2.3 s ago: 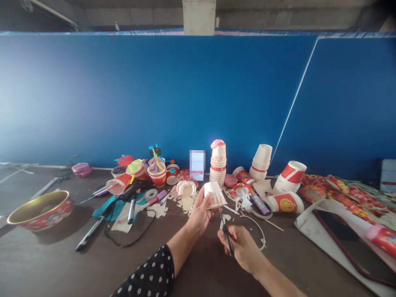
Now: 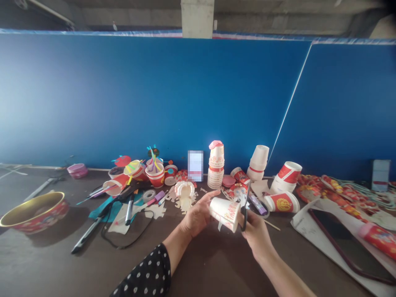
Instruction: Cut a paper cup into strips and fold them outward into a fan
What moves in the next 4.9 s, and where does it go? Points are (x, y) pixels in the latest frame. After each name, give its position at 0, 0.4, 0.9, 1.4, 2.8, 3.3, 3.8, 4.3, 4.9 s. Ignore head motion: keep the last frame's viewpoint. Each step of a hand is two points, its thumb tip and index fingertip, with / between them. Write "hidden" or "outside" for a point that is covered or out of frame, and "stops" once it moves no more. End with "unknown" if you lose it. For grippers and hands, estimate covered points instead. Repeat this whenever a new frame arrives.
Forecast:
white paper cup with red print: (225, 213) (226, 215) (220, 202) (222, 203) (211, 194) (212, 196) (213, 199) stops
black-handled scissors: (245, 206) (245, 210) (238, 209) (239, 209) (230, 214) stops
left hand: (213, 207)/(220, 194) (219, 203)/(225, 205) (217, 201)/(218, 197) (218, 205)/(220, 199) (205, 190)/(209, 194) (207, 192)/(209, 196) (207, 191)/(210, 197) (208, 192)/(210, 198) (211, 195)/(212, 200)
right hand: (234, 211)/(235, 219) (235, 210)/(239, 220) (230, 214)/(237, 226) (232, 212)/(236, 223) (227, 223)/(236, 230) (228, 221)/(237, 226) (229, 221)/(238, 222) (230, 221)/(239, 221) (231, 220)/(240, 221)

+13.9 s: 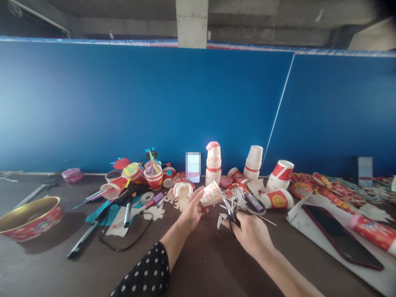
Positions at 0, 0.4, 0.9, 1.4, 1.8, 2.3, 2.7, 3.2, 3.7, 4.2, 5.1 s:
left hand: (205, 191)/(206, 187) (209, 193)/(210, 194) (211, 196)/(210, 194) (210, 194)/(209, 193) (209, 194)/(208, 190) (210, 195)/(209, 191) (213, 198)/(212, 193) (212, 197)/(210, 192) (211, 197)/(209, 192) (211, 197)/(208, 190) (212, 196)/(210, 193)

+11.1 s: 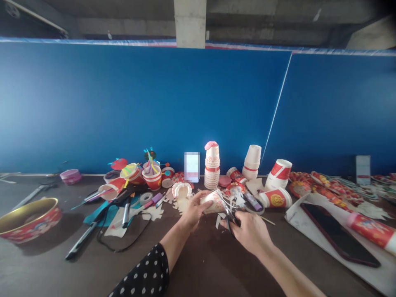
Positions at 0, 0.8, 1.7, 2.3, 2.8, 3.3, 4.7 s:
white paper cup with red print: (213, 201) (213, 201) (210, 198) (213, 206) (218, 212) (220, 205) (220, 208)
black-handled scissors: (228, 212) (228, 211) (236, 211) (243, 205) (238, 208) stops
left hand: (214, 201)/(211, 195) (214, 199)/(211, 193) (204, 191)/(207, 189) (203, 190)/(208, 197) (208, 193)/(217, 201) (214, 198)/(215, 196) (216, 202)/(217, 196)
right hand: (225, 218)/(237, 228) (225, 217)/(235, 229) (229, 213)/(241, 225) (231, 209)/(235, 211) (226, 212)/(231, 217) (227, 213)/(230, 220) (230, 210)/(232, 211)

